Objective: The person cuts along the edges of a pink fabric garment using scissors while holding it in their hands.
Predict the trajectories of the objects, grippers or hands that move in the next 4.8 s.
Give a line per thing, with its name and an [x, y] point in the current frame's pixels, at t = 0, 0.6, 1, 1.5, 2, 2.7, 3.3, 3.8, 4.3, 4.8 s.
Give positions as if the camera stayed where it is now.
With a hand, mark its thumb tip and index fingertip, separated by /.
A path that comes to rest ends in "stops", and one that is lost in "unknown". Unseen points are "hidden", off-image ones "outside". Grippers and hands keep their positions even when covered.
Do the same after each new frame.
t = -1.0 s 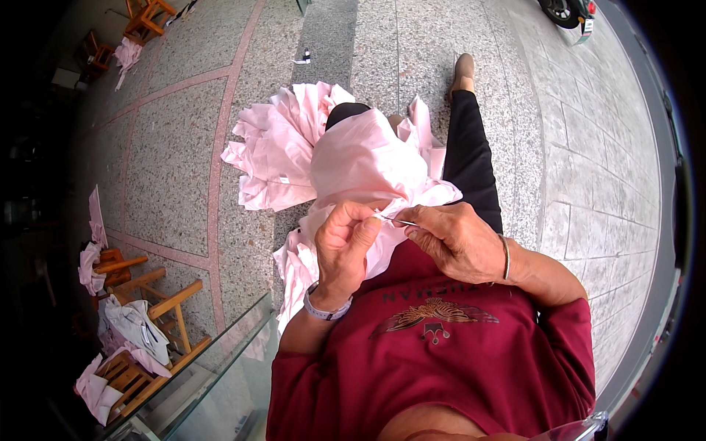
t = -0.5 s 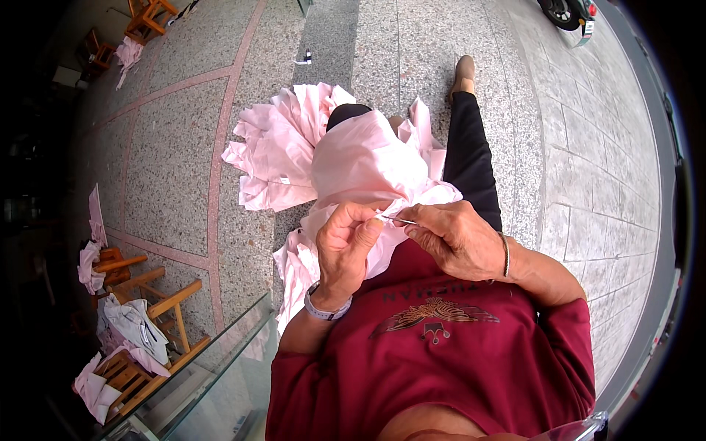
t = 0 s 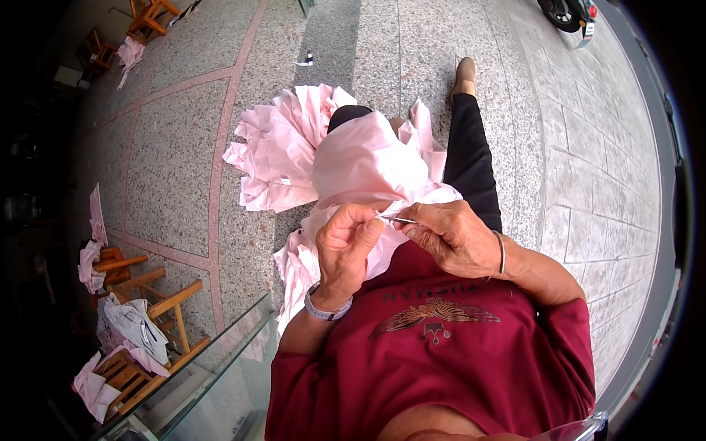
pink fabric garment: [371, 173] [371, 176] [368, 174] [367, 174] [372, 174] [372, 174] [370, 175] [374, 188] [349, 191] [356, 194]
small metal scissors: [404, 220] [413, 229] [411, 200] [404, 203] [409, 225] [406, 227] [400, 224] [454, 147] [418, 184] [454, 153]
left hand: [377, 222]/[382, 216] [376, 219]/[378, 214] [382, 222]/[382, 219] [385, 225]/[385, 221] [381, 226]/[383, 220] [383, 229]/[382, 224] [393, 232]/[389, 227] [316, 204]/[321, 198] [272, 198]/[276, 192] [259, 199]/[264, 192]
right hand: [411, 233]/[404, 224] [417, 228]/[419, 240] [400, 216]/[394, 200] [402, 216]/[401, 198] [416, 238]/[413, 233] [407, 238]/[413, 235] [404, 232]/[407, 239] [442, 162]/[447, 172] [416, 194]/[409, 186] [451, 169]/[447, 167]

